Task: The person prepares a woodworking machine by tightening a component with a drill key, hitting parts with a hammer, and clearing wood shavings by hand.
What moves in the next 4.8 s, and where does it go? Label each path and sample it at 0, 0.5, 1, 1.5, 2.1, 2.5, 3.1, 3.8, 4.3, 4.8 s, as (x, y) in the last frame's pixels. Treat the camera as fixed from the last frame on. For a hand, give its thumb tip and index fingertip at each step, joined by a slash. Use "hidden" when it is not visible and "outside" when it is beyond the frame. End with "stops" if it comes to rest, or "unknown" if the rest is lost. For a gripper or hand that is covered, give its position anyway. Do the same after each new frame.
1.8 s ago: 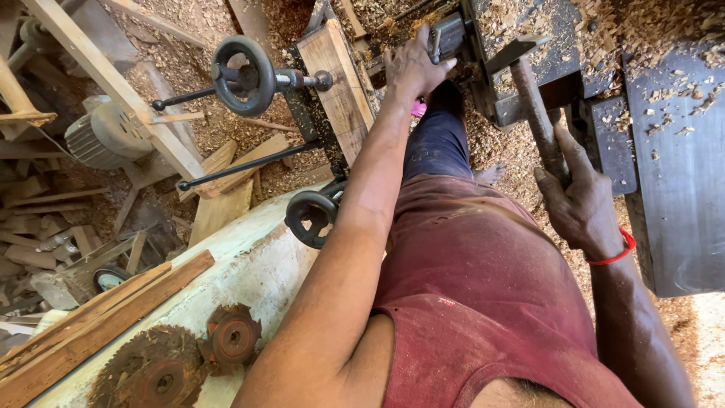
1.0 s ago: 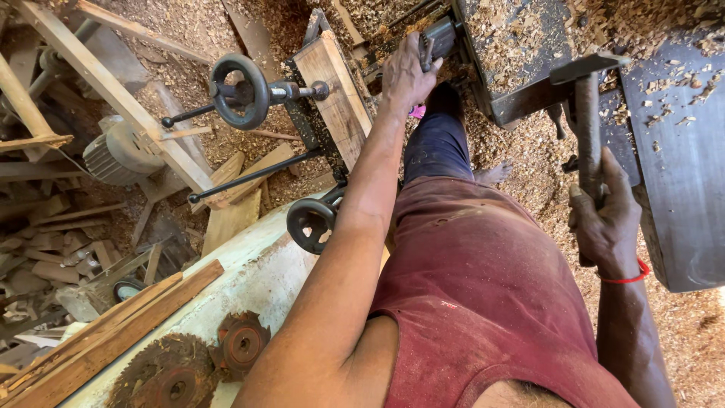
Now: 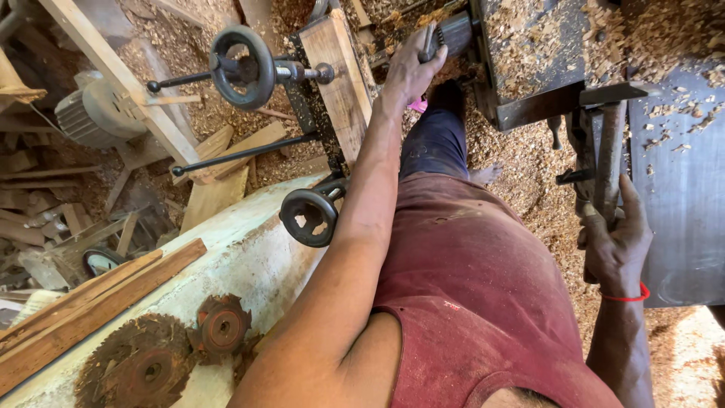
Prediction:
wooden-handled hammer: (609, 153) (682, 195) (694, 195) (690, 206) stops
metal drill chuck key: (429, 43) (425, 29) (576, 104) (621, 222) (579, 268) (551, 281) (543, 299) (540, 293) (547, 291) (539, 287)
left hand: (448, 50)/(435, 21) (451, 21)/outside (616, 108)/(625, 75) (633, 251)/(641, 205) (568, 6)/(555, 19) (459, 40)/(433, 8) (456, 64)/(439, 24) (437, 63)/(446, 18) (444, 59)/(437, 26) (438, 61)/(444, 11)
right hand: (590, 208)/(624, 176) (661, 236)/(674, 220) (664, 228)/(684, 217) (590, 248)/(627, 211) (556, 272)/(574, 261) (543, 278)/(543, 275) (532, 294)/(533, 293) (527, 291)/(529, 288) (534, 290)/(536, 288) (528, 288)/(531, 283)

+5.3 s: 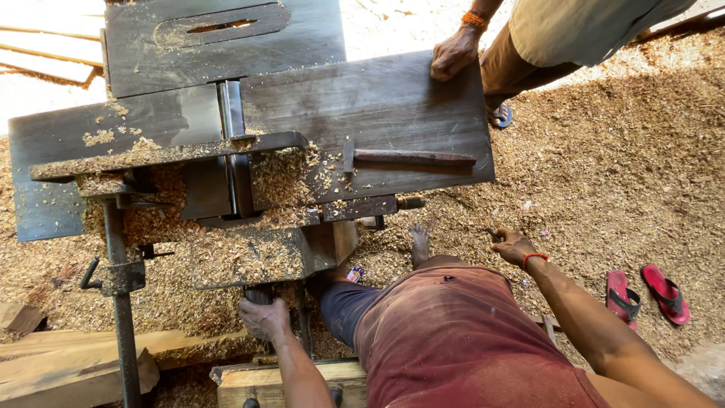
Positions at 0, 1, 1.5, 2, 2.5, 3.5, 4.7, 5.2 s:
metal drill chuck key: (495, 237) (494, 232) (478, 233) (385, 252) (308, 284) (267, 320) (265, 308) (263, 310)
left hand: (279, 307)/(245, 300) (271, 325)/(251, 314) (268, 313)/(247, 305) (288, 307)/(265, 309) (318, 293)/(311, 277) (268, 320)/(263, 314) (273, 306)/(265, 311) (271, 300)/(260, 309)
right hand: (497, 249)/(493, 238) (488, 239)/(489, 235) (470, 241)/(471, 239) (394, 264)/(383, 258) (316, 301)/(306, 294) (401, 236)/(383, 226) (412, 225)/(395, 214) (417, 219)/(404, 209)

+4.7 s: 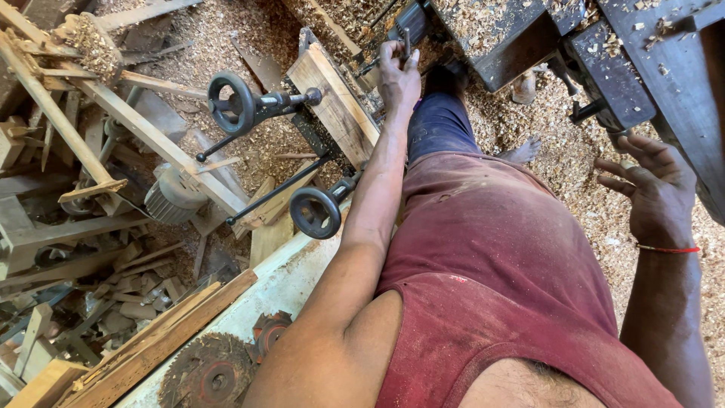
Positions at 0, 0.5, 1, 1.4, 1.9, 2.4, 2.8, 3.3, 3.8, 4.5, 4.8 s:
left hand: (413, 53)/(402, 48) (416, 45)/(398, 40) (416, 51)/(399, 41) (417, 47)/(400, 48) (411, 46)/(398, 50) (407, 47)/(395, 45) (410, 41)/(393, 26) (412, 47)/(396, 27) (422, 35)/(404, 9) (408, 66)/(403, 20) (400, 70)/(401, 25)
right hand: (626, 168)/(630, 139) (634, 170)/(641, 146) (671, 174)/(683, 156) (665, 193)/(675, 175) (670, 192)/(681, 175) (672, 188)/(684, 169) (673, 183)/(687, 164) (678, 170)/(708, 151) (674, 161)/(706, 142) (682, 147)/(723, 119) (689, 131)/outside

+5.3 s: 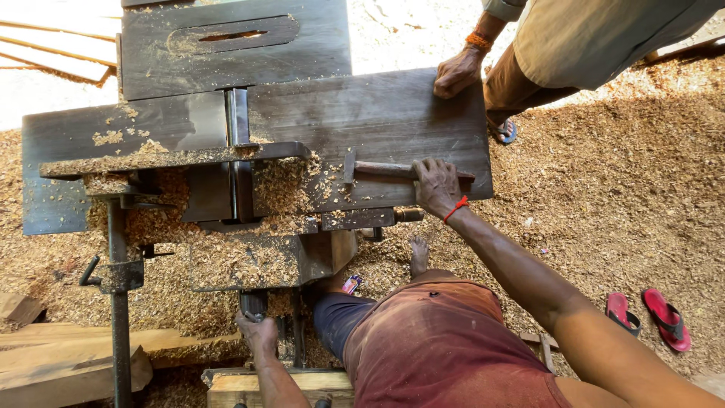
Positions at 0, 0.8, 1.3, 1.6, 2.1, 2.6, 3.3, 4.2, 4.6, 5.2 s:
wooden-handled hammer: (404, 171) (379, 175) (378, 210) (361, 222) (362, 212) (364, 214) (341, 243) (278, 283) (249, 313) (254, 310)
metal drill chuck key: (254, 316) (251, 317) (254, 315) (253, 315) (253, 316) (252, 316) (253, 316) (260, 297) stops
left hand: (271, 331)/(243, 310) (270, 329)/(244, 310) (272, 331)/(242, 310) (271, 331)/(241, 310) (272, 331)/(243, 309) (271, 331)/(243, 310) (271, 331)/(241, 310) (270, 306)/(236, 303) stops
right hand: (418, 182)/(416, 167) (404, 196)/(403, 189) (392, 239)/(401, 234) (384, 250)/(385, 237) (384, 237)/(382, 226) (383, 243)/(389, 226) (375, 259)/(352, 232) (334, 283)/(304, 271) (305, 294)/(266, 299) (299, 292)/(262, 300)

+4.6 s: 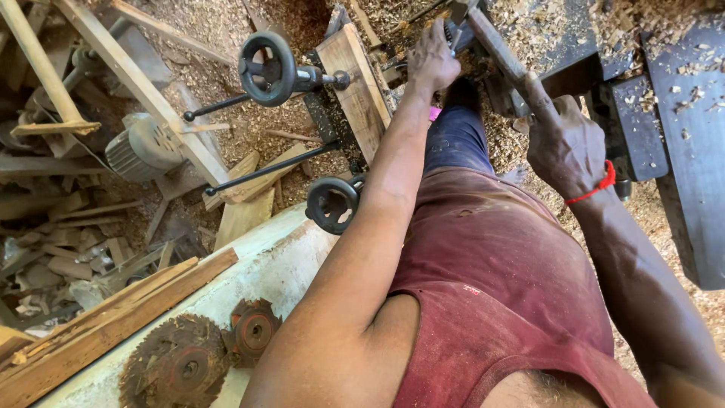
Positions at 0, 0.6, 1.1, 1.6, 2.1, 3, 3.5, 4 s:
wooden-handled hammer: (506, 59) (505, 63) (513, 60) (521, 64) (519, 62) (530, 83) (589, 102) (591, 96)
left hand: (445, 65)/(435, 16) (446, 60)/(437, 20) (445, 60)/(440, 17) (445, 65)/(435, 17) (450, 65)/(441, 20) (441, 64)/(440, 19) (449, 71)/(427, 16) (465, 47)/(429, 15)
right hand: (538, 121)/(528, 74) (534, 110)/(518, 66) (540, 118)/(527, 67) (550, 127)/(536, 73) (547, 126)/(542, 72) (545, 146)/(556, 103) (575, 176)/(606, 140) (574, 171)/(608, 135)

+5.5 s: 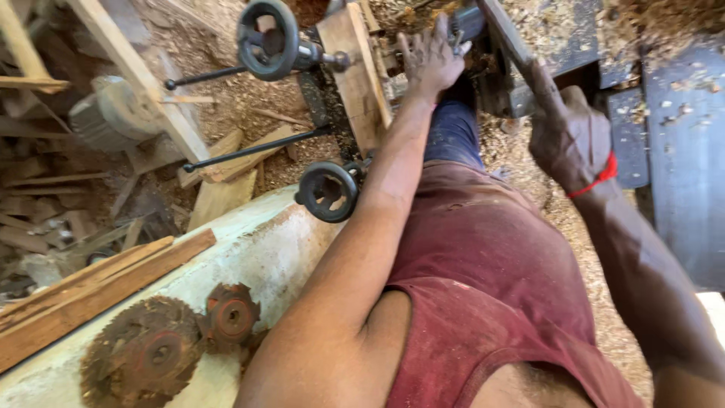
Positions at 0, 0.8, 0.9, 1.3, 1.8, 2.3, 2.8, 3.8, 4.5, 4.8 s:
wooden-handled hammer: (519, 51) (557, 57) (551, 61) (534, 73) (515, 64) (519, 65) (526, 85) (633, 140) (674, 206) (687, 217)
metal drill chuck key: (459, 42) (458, 46) (461, 46) (458, 42) (459, 44) (458, 47) (457, 52) (449, 56) (434, 88) hidden
left hand: (464, 52)/(439, 11) (455, 57)/(437, 13) (455, 57)/(436, 12) (454, 56)/(440, 22) (454, 57)/(443, 25) (445, 58)/(441, 21) (447, 60)/(443, 20) (461, 55)/(449, 22) (446, 79)/(450, 73) (475, 85)/(488, 85)
right hand: (539, 106)/(537, 59) (558, 122)/(585, 81) (554, 130)/(581, 90) (545, 140)/(569, 100) (533, 122)/(536, 74) (533, 120)/(540, 78) (534, 141)/(543, 96) (595, 196)/(639, 171) (652, 220)/(690, 199) (680, 228)/(676, 234)

